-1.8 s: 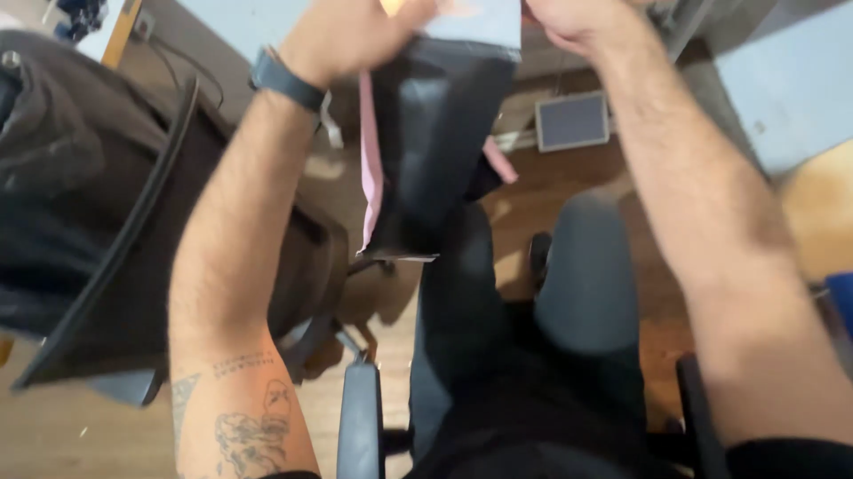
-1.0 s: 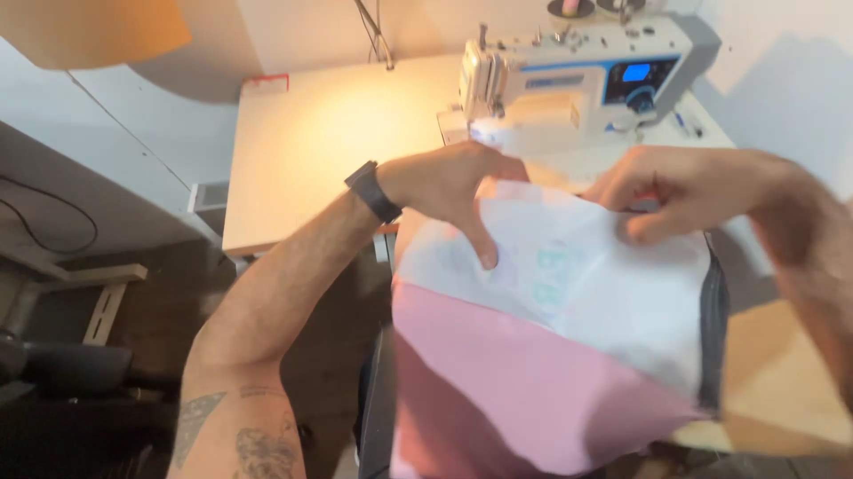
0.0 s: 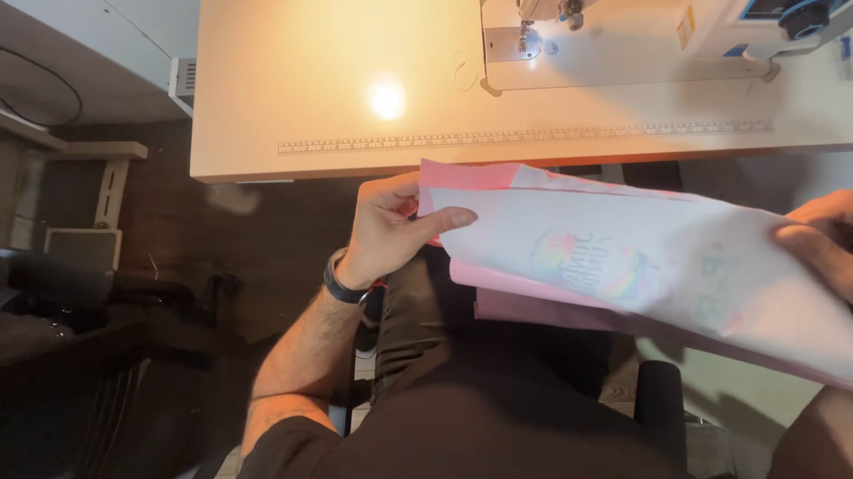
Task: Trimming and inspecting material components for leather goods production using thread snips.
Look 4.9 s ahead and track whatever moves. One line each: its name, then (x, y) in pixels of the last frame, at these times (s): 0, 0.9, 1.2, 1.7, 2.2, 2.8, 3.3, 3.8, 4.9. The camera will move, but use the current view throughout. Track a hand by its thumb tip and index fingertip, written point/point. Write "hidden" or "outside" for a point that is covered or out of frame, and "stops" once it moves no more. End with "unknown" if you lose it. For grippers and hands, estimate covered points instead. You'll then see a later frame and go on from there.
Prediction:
pink, white and black zippered pouch panels: (640, 266) (649, 317) (678, 401) (742, 442) (784, 362) (739, 291) (736, 304) (725, 315) (754, 388)
black thread snips: hidden hidden outside outside outside (696, 318) (685, 313) outside outside
left hand: (463, 218)/(467, 181) (632, 315)/(649, 289) (590, 333)/(594, 326) (669, 380)/(668, 360) (711, 359)/(724, 336) (666, 312)/(674, 302) (655, 317)/(660, 311) (655, 324)/(657, 316) (637, 354)/(628, 349)
right hand: (780, 233)/(768, 241) (743, 347)/(743, 337) outside outside unknown

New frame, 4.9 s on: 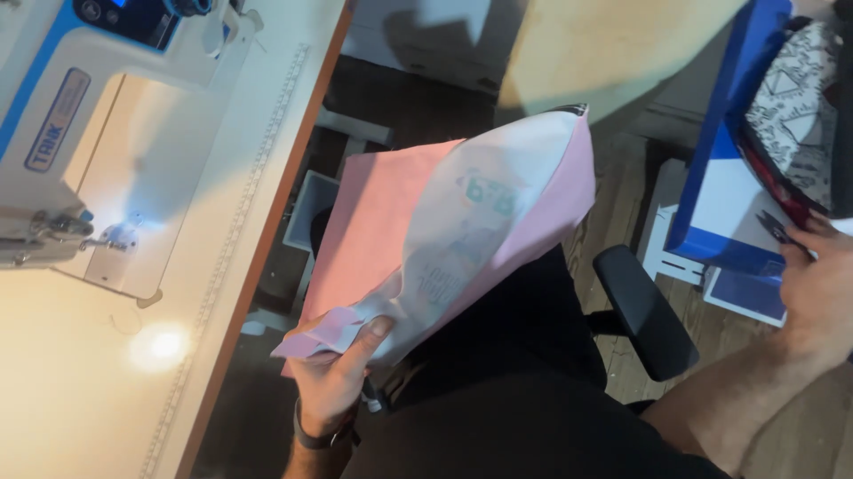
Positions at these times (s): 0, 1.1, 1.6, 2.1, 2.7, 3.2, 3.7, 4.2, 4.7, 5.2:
pink, white and black zippered pouch panels: (446, 239) (261, 329) (324, 327) (337, 334) (228, 398) (218, 391) (171, 457) (187, 460) outside outside
black thread snips: (785, 236) (467, 67) hidden hidden (245, 41) hidden hidden hidden hidden hidden
left hand: (379, 329)/(374, 333) (208, 462)/(176, 478) (271, 457)/(259, 445) (279, 454)/(269, 444) (210, 471)/(186, 463) outside outside outside outside outside
right hand: (779, 255)/(786, 238) (448, 79)/(435, 59) unknown

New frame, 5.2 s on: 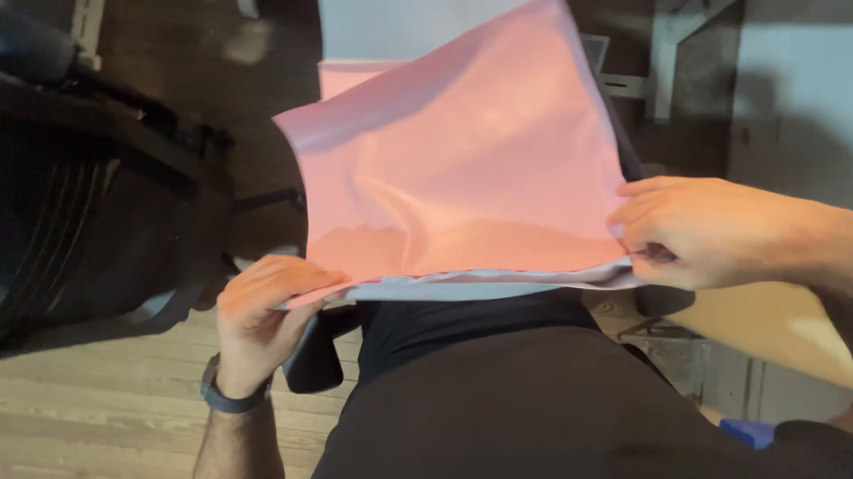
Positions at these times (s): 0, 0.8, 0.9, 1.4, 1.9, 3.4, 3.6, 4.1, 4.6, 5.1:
pink, white and black zippered pouch panels: (460, 180) (451, 175) (447, 169) (458, 178) (455, 163) (453, 163) (454, 156) (450, 159) (461, 165) (467, 164)
left hand: (337, 290)/(335, 276) (289, 234)/(306, 236) (279, 230)/(297, 234) (292, 219)/(303, 251) (306, 256)/(303, 250) (555, 265)/(557, 258) (572, 256)/(572, 249) (579, 262)/(586, 247) (580, 260)/(609, 243) (587, 275)/(602, 255)
right hand: (625, 262)/(650, 255) (584, 270)/(565, 261) (587, 287)/(570, 273) (574, 277)/(594, 266) (611, 259)/(602, 244) (630, 255)/(616, 240) (620, 264)/(610, 244) (617, 285)/(614, 267) (621, 264)/(628, 246) (619, 266)/(625, 249)

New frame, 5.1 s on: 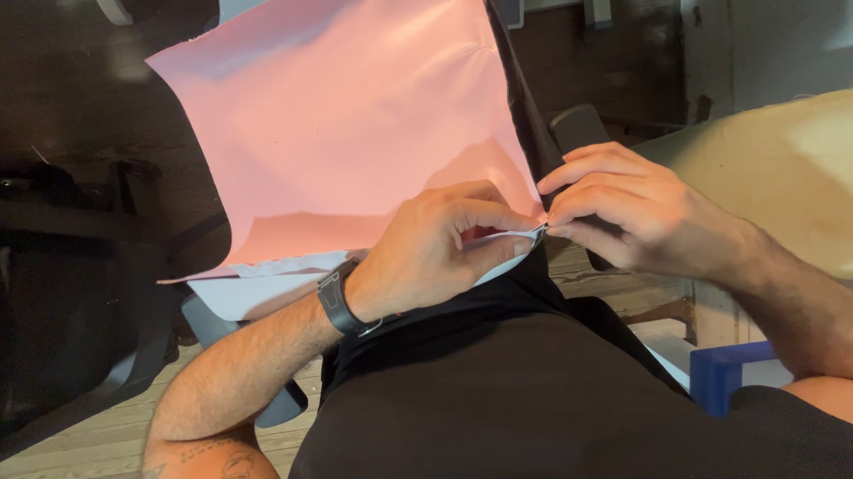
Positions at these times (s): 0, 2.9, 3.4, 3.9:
pink, white and black zippered pouch panels: (367, 146) (316, 240) (119, 133) outside
left hand: (518, 250)/(533, 225) (4, 341)/(33, 306) unknown
right hand: (556, 233)/(556, 215) (591, 204)/(601, 207) (345, 145)/(345, 124) (328, 73)/(331, 81)

